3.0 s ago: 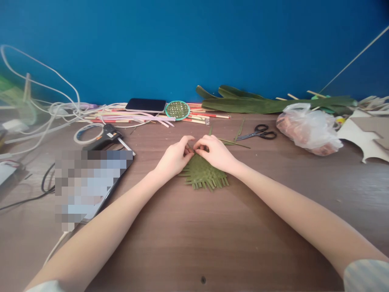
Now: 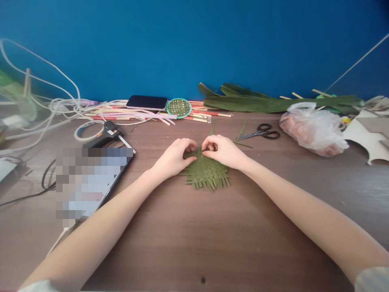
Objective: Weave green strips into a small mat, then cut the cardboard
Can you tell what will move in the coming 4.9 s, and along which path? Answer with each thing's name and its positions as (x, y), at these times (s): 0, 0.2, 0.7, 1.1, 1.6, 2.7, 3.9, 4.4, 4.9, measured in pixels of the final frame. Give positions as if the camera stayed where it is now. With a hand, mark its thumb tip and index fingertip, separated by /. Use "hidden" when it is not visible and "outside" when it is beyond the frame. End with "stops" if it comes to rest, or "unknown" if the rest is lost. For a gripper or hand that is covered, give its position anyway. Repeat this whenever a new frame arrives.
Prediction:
right hand: (204, 153)/(205, 153) (204, 153)/(202, 154) (204, 152)/(201, 154) (205, 152)/(201, 154) (204, 152)/(202, 150) (200, 151)/(204, 147) (201, 149)/(205, 147) (209, 145)/(220, 147) (213, 150)/(223, 151)

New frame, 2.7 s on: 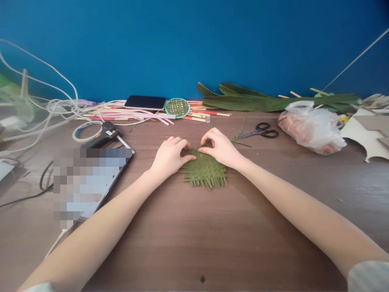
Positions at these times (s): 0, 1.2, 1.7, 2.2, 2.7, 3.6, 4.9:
left hand: (193, 158)/(188, 151) (194, 158)/(188, 153) (195, 157)/(191, 151) (196, 162)/(197, 154) (196, 160)/(198, 150) (191, 156)/(201, 153) (191, 155)/(197, 153)
right hand: (199, 150)/(203, 146) (199, 149)/(203, 147) (208, 145)/(219, 146) (212, 150)/(221, 150) (212, 147)/(220, 150) (198, 140)/(205, 147) (205, 145)/(201, 146)

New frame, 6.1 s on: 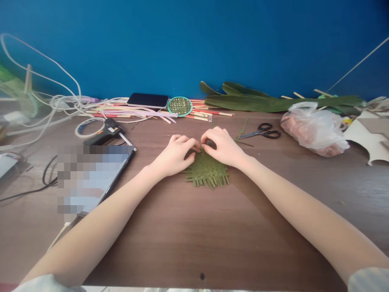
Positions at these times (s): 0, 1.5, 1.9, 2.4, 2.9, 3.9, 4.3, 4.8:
right hand: (205, 146)/(204, 147) (207, 148)/(202, 148) (209, 152)/(204, 149) (210, 152)/(208, 144) (212, 149)/(208, 143) (207, 149)/(203, 146) stops

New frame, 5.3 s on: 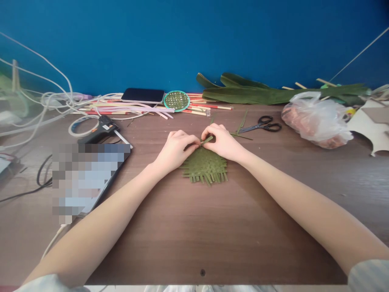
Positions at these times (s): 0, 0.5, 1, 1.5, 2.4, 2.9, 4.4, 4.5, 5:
left hand: (196, 146)/(198, 148) (196, 145)/(197, 148) (192, 147)/(198, 141) (192, 150)/(196, 144) (184, 137)/(183, 144) (186, 142)/(184, 147) (198, 158)/(197, 144) (197, 158)/(196, 144) (196, 153)/(200, 147)
right hand: (206, 145)/(204, 142) (203, 131)/(212, 141) (204, 145)/(215, 147) (204, 146)/(215, 145) (204, 145)/(215, 146) (204, 146)/(214, 146) (204, 145)/(214, 146) (204, 144)/(215, 147) (208, 144)/(218, 148)

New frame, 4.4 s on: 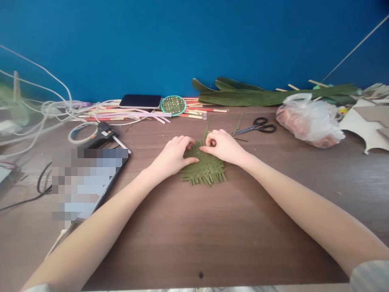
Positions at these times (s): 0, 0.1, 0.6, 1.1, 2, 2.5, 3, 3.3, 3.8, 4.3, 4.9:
left hand: (196, 161)/(194, 148) (194, 161)/(193, 147) (194, 157)/(197, 150) (192, 155)/(198, 148) (194, 153)/(201, 148) (191, 151)/(199, 149) stops
right hand: (201, 149)/(210, 149) (201, 148)/(211, 150) (205, 147)/(214, 151) (205, 147)/(214, 152) (203, 133)/(204, 140) (209, 138)/(201, 139) (207, 144)/(201, 143) stops

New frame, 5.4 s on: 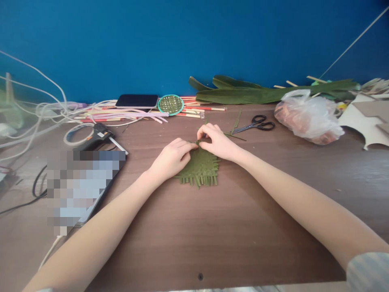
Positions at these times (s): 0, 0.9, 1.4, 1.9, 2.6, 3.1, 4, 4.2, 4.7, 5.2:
left hand: (186, 151)/(197, 148) (186, 151)/(197, 148) (186, 151)/(196, 149) (188, 153)/(199, 147) (188, 154)/(197, 149) (187, 153)/(197, 146) (188, 156)/(199, 152) (190, 156)/(203, 151) (189, 156)/(205, 148) (189, 155)/(201, 150)

